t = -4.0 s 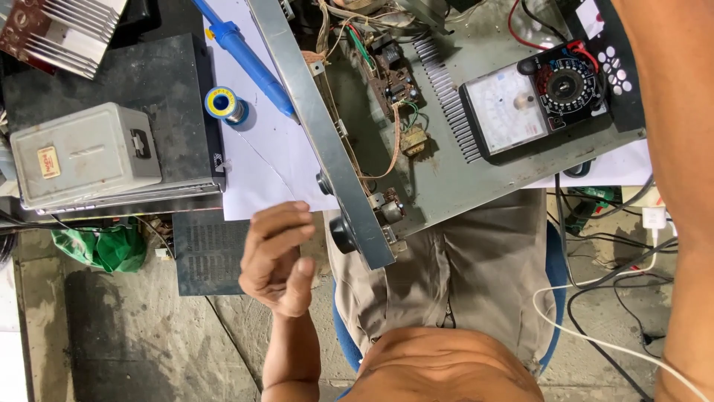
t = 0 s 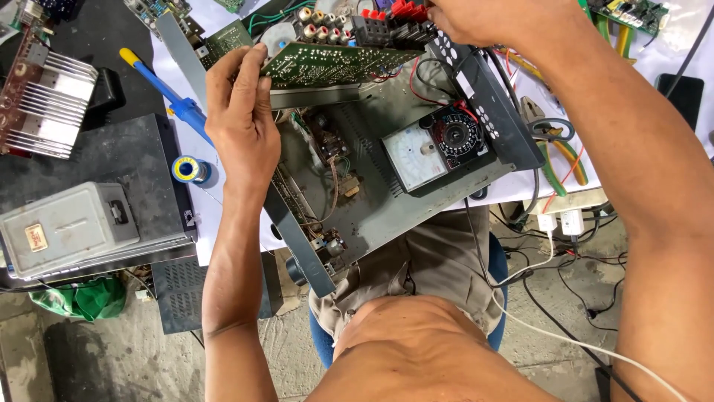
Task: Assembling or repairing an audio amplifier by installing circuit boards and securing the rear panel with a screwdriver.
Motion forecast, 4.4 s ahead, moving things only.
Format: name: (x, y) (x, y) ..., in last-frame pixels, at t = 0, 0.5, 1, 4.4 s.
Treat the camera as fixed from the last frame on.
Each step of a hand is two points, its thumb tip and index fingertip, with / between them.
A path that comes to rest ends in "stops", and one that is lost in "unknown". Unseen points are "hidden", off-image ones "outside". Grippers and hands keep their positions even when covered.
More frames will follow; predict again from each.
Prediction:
red test probe lead: (414, 73) (415, 67) (422, 55) hidden
left hand: (264, 81)/(260, 52) (255, 73)/(253, 47) stops
right hand: (451, 22)/(457, 19) (436, 20)/(453, 16) (432, 30)/(447, 21) unknown

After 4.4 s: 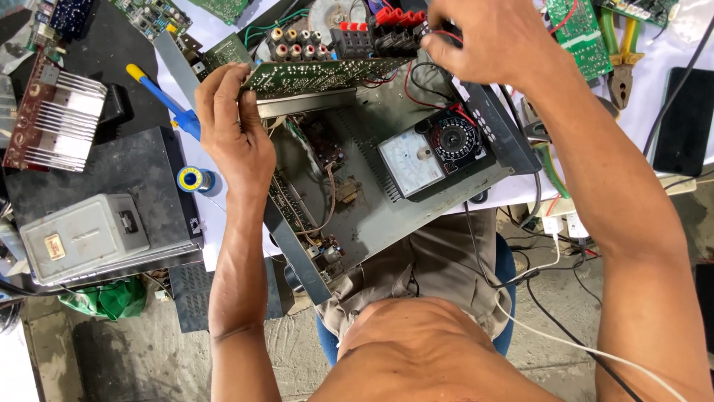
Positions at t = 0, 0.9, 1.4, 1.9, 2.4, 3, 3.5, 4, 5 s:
amplifier circuit board with heatsink: (329, 71) (331, 71) (327, 68) (330, 69) (329, 65) (347, 73) (353, 78) (340, 63) (344, 61)
analog multimeter: (431, 152) (431, 152) (431, 152) (431, 152) (431, 152) (431, 152) (436, 152) (424, 198) (558, 82)
red test probe lead: hidden (446, 34) (447, 29) (447, 23) (491, 68) (532, 133) stops
left hand: (245, 91)/(243, 69) (248, 90)/(246, 67) (244, 90)/(242, 67) (247, 93)/(243, 70) (243, 89)/(242, 67) (264, 96)/(265, 73) (276, 115)/(275, 93) (258, 83)/(254, 60) (264, 87)/(261, 62)

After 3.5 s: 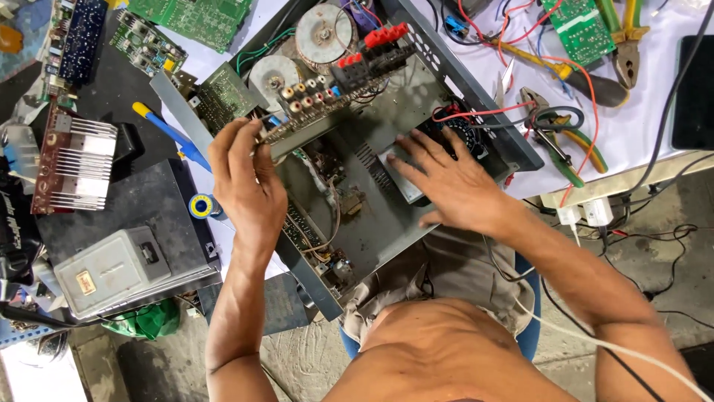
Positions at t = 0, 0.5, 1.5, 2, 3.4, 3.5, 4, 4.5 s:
amplifier circuit board with heatsink: (332, 98) (317, 85) (321, 83) (320, 85) (356, 136) (363, 138) (393, 124) (395, 124)
analog multimeter: (433, 154) (421, 208) (548, 72) stops
left hand: (262, 145)/(258, 123) (240, 116)/(233, 96) (247, 119)/(240, 97) (247, 119)/(239, 97) (351, 203)/(364, 183) (367, 209)/(384, 191) (424, 200)/(432, 175) (435, 197)/(443, 173)
right hand: (422, 222)/(394, 160) (438, 260)/(414, 149) (580, 56)/(589, 42) (417, 109)/(401, 108) (417, 160)/(383, 129) (428, 161)/(390, 135) (491, 131)/(452, 150) (473, 130)/(443, 127)

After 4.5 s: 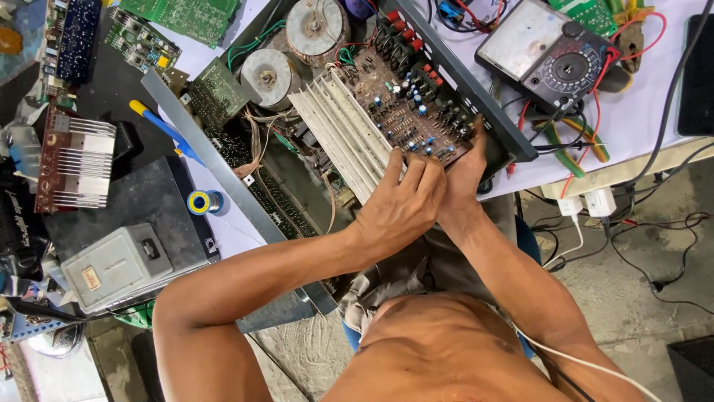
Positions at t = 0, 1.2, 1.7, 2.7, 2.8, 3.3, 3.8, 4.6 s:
left hand: (427, 186)/(435, 161) (429, 191)/(440, 170) (346, 103)/(300, 70) (336, 103)/(316, 85) (334, 101)/(317, 84) (336, 103)/(320, 87) (330, 107)/(322, 86) (327, 106)/(324, 80)
right hand: (463, 116)/(434, 114) (476, 143)/(436, 182) (479, 134)/(444, 120) (484, 131)/(445, 118) (483, 133)/(441, 121) (476, 143)/(459, 135) (449, 147)/(443, 144) (438, 147)/(443, 149)

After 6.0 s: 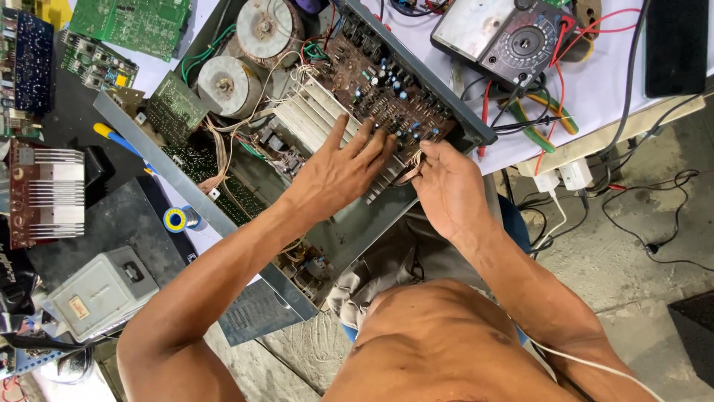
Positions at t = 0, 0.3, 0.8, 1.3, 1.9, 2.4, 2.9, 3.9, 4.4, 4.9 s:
amplifier circuit board with heatsink: (366, 109) (365, 103) (362, 107) (366, 110) (368, 110) (355, 116) stops
left hand: (367, 166)/(388, 142) (360, 164)/(389, 143) (359, 177)/(329, 112) (363, 61)/(336, 46) (336, 72)/(305, 34) (334, 198)/(317, 168) (339, 201)/(333, 175) (333, 206)/(342, 198) (341, 212)/(347, 172) (347, 214)/(353, 165)
right hand: (424, 149)/(421, 140) (410, 207)/(422, 163) (468, 105)/(462, 85) (425, 107)/(416, 64) (429, 109)/(418, 62) (434, 94)/(436, 63) (415, 166)/(412, 161) (401, 186)/(403, 174) (374, 163)/(386, 151) (380, 160)/(387, 152)

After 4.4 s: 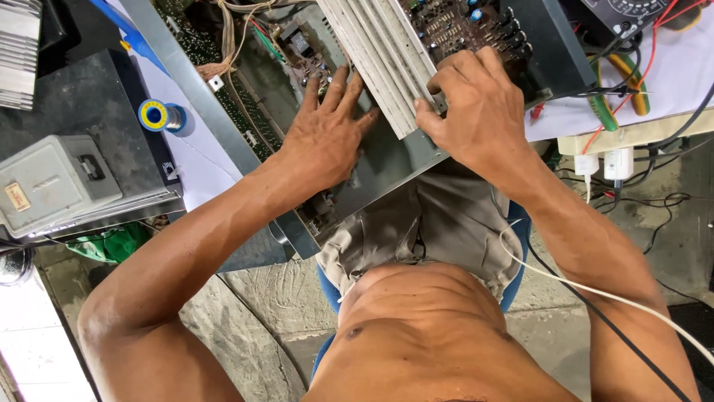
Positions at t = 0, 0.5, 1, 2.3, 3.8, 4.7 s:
left hand: (360, 153)/(377, 108) (365, 157)/(385, 101) (363, 173)/(398, 125) (388, 170)/(432, 125) (388, 159)/(431, 124) (395, 158)/(431, 127)

